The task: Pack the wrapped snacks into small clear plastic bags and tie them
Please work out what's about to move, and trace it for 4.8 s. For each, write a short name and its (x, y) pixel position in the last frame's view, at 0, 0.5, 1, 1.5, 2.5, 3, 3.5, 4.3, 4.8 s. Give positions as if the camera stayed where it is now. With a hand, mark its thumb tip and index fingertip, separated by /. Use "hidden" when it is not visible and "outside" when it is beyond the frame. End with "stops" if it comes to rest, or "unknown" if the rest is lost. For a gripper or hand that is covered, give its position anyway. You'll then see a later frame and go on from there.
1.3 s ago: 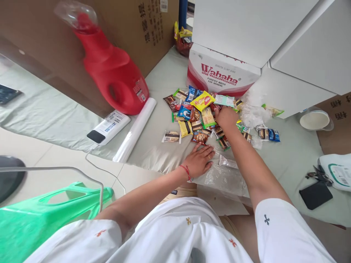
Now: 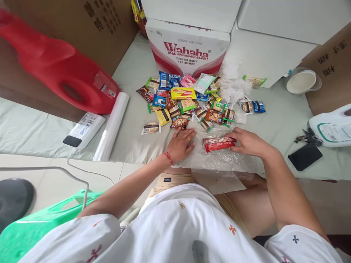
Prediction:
white wrapped snack bar: (216, 140) (216, 140) (216, 140) (216, 140) (207, 143) (212, 143) (226, 150) (266, 154) (346, 116)
red wrapped snack bar: (219, 145) (217, 150) (219, 151) (219, 151) (212, 152) (214, 152) (220, 158) (260, 163) (316, 121)
dark red wrapped snack bar: (218, 140) (217, 144) (219, 144) (219, 144) (210, 147) (216, 151) (221, 154) (262, 159) (326, 118)
clear plastic bag: (219, 155) (219, 155) (219, 155) (222, 152) (219, 147) (216, 145) (217, 144) (224, 139) (226, 143)
left hand: (195, 143)/(198, 133) (193, 142)/(196, 132) (213, 130)/(211, 124) (211, 123)/(207, 122) (212, 120)/(210, 118) (211, 119)/(209, 118) (207, 121)/(207, 120) (200, 126)/(198, 125) (202, 136)/(200, 136)
right hand: (230, 147)/(224, 138) (230, 151)/(228, 141) (264, 169)/(262, 168) (226, 173)/(225, 174) (213, 155)/(206, 139) (219, 156)/(216, 143) (229, 161)/(224, 147) (260, 170)/(260, 153) (297, 127)/(338, 110)

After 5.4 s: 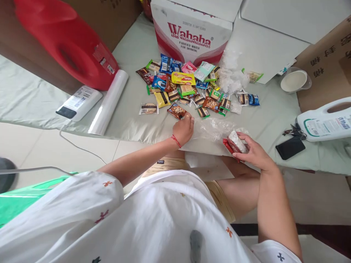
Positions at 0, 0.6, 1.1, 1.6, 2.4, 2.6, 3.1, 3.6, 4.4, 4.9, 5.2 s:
white wrapped snack bar: (237, 141) (235, 142) (233, 138) (240, 124) (236, 124) (233, 126) (223, 127) (248, 129) (241, 135) (237, 150) (230, 133)
red wrapped snack bar: (229, 147) (226, 147) (225, 142) (234, 132) (230, 132) (228, 133) (227, 147) (227, 147) (231, 133) (227, 145) (222, 133)
dark red wrapped snack bar: (233, 145) (231, 147) (229, 142) (237, 129) (233, 129) (230, 130) (223, 133) (240, 126) hidden hidden hidden
left hand: (193, 119)/(191, 119) (201, 127)/(206, 123) (209, 129)/(206, 125) (208, 124)/(206, 128) (205, 118)/(201, 122) (202, 116)/(200, 120) stops
right hand: (233, 153)/(235, 139) (231, 154)/(232, 142) (229, 148)/(230, 136) (236, 135)/(235, 124) (235, 136)/(230, 123) (235, 139)/(231, 129) (231, 138)/(223, 127) (244, 135)/(241, 124) (239, 142)/(234, 134) (238, 151)/(234, 144) (234, 140)/(229, 134)

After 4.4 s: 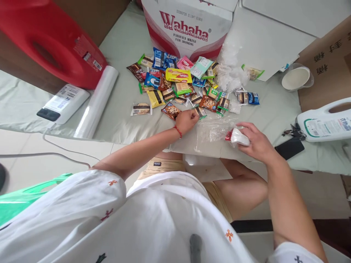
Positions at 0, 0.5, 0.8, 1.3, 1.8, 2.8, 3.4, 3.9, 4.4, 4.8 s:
white wrapped snack bar: (240, 137) (233, 152) (227, 134) (235, 166) (277, 174) hidden (210, 132) (196, 131) (195, 131) (203, 130)
red wrapped snack bar: (229, 135) (225, 148) (220, 134) (230, 157) (262, 169) hidden (203, 129) (190, 128) (193, 132) (199, 133)
clear plastic bag: (214, 131) (217, 134) (212, 137) (222, 136) (220, 145) (209, 141) (200, 145) (198, 140) stops
left hand: (196, 117)/(195, 121) (196, 117)/(195, 121) (196, 117)/(195, 121) (196, 118)/(195, 121) (196, 118)/(196, 122) (194, 109)/(195, 111) (192, 104)/(194, 106) (187, 107)/(188, 108) stops
right hand: (237, 145)/(232, 136) (236, 154)/(232, 147) (232, 142)/(227, 135) (244, 168)/(233, 157) (257, 181)/(259, 172) (183, 174)/(176, 168) (211, 142)/(213, 133) (200, 137)/(201, 127) (197, 136)/(203, 130) (204, 137)/(209, 132)

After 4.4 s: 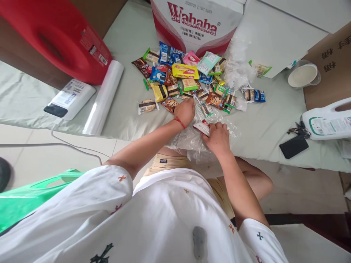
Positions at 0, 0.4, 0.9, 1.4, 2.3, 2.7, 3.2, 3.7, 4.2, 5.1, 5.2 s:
white wrapped snack bar: (202, 128) (210, 127) (211, 125) (211, 128) (218, 131) (226, 135) (202, 128) (208, 131) stops
red wrapped snack bar: (200, 129) (206, 130) (206, 128) (206, 131) (214, 134) (221, 136) (199, 133) (204, 136) stops
clear plastic bag: (203, 139) (203, 138) (204, 137) (202, 136) (206, 135) (209, 136) (206, 136) (211, 140) (209, 137) (214, 132) (215, 132)
left hand: (194, 104)/(194, 105) (195, 105)/(196, 105) (194, 107)/(195, 106) (193, 107)/(195, 106) (193, 108)/(194, 107) (193, 107)/(195, 107) (196, 107)/(195, 106) (183, 154)/(186, 147) (180, 143)/(181, 143) (193, 116)/(191, 116) (194, 113)/(193, 112)
right hand: (204, 134)/(209, 127) (211, 134)/(215, 130) (207, 130)/(214, 128) (210, 134)/(217, 130) (218, 139)/(223, 135) (227, 140)/(231, 138) (205, 137)/(208, 129) (208, 165)/(212, 162) (222, 161)/(217, 160) (240, 147)/(237, 144) (242, 142)/(240, 142)

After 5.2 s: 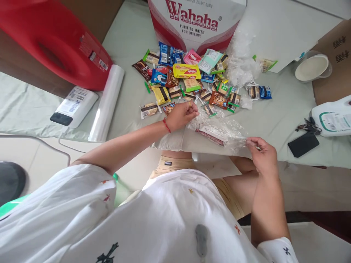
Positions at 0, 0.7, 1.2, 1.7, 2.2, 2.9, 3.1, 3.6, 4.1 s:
white wrapped snack bar: (212, 131) (221, 134) (210, 133) (206, 133) (206, 132) (206, 131) (206, 131) (203, 130) (209, 129)
red wrapped snack bar: (210, 137) (218, 139) (210, 138) (201, 134) (212, 133) (206, 135) (206, 134) (202, 132) (208, 131)
clear plastic bag: (219, 131) (221, 133) (210, 133) (212, 136) (218, 136) (210, 133) (209, 132) (205, 130) (212, 131)
left hand: (198, 114)/(197, 113) (211, 135)/(216, 132) (206, 127)/(208, 129) (199, 126)/(191, 125) (211, 132)/(210, 135) (203, 121)/(197, 122) (201, 122)/(200, 127) (196, 116)/(194, 118) (200, 133)/(202, 120)
right hand: (248, 143)/(246, 141) (229, 122)/(231, 116) (215, 143)/(214, 145) (214, 144)/(209, 145) (212, 143)/(204, 138) (215, 144)/(212, 145) (217, 146)/(214, 146) (212, 145)/(208, 140) (208, 144)/(206, 143)

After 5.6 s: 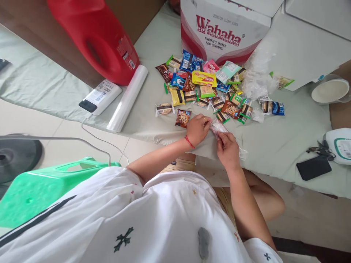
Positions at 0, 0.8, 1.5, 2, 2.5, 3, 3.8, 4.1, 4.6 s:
white wrapped snack bar: (219, 129) (228, 139) (229, 138) (227, 140) (222, 144) (221, 145) hidden hidden hidden
red wrapped snack bar: (218, 131) (224, 138) (224, 138) (223, 141) (219, 140) (222, 140) (220, 135) (231, 141) (230, 161)
clear plastic bag: (221, 132) (230, 142) (228, 141) (226, 142) (222, 143) (222, 143) (220, 134) (232, 141) (229, 161)
left hand: (210, 123)/(213, 123) (215, 135)/(225, 130) (213, 138)/(230, 134) (215, 139)/(231, 136) (220, 147)/(230, 134) (223, 142)/(224, 127) (231, 123)/(226, 126) (240, 130)/(236, 122) (236, 143)/(234, 130)
right hand: (219, 139)/(215, 132) (256, 157)/(255, 148) (244, 134)/(240, 128) (230, 155)/(224, 152) (224, 137)/(227, 134) (222, 136)/(226, 135) (229, 140)/(235, 130) (224, 145)/(223, 145) (232, 164)/(229, 162)

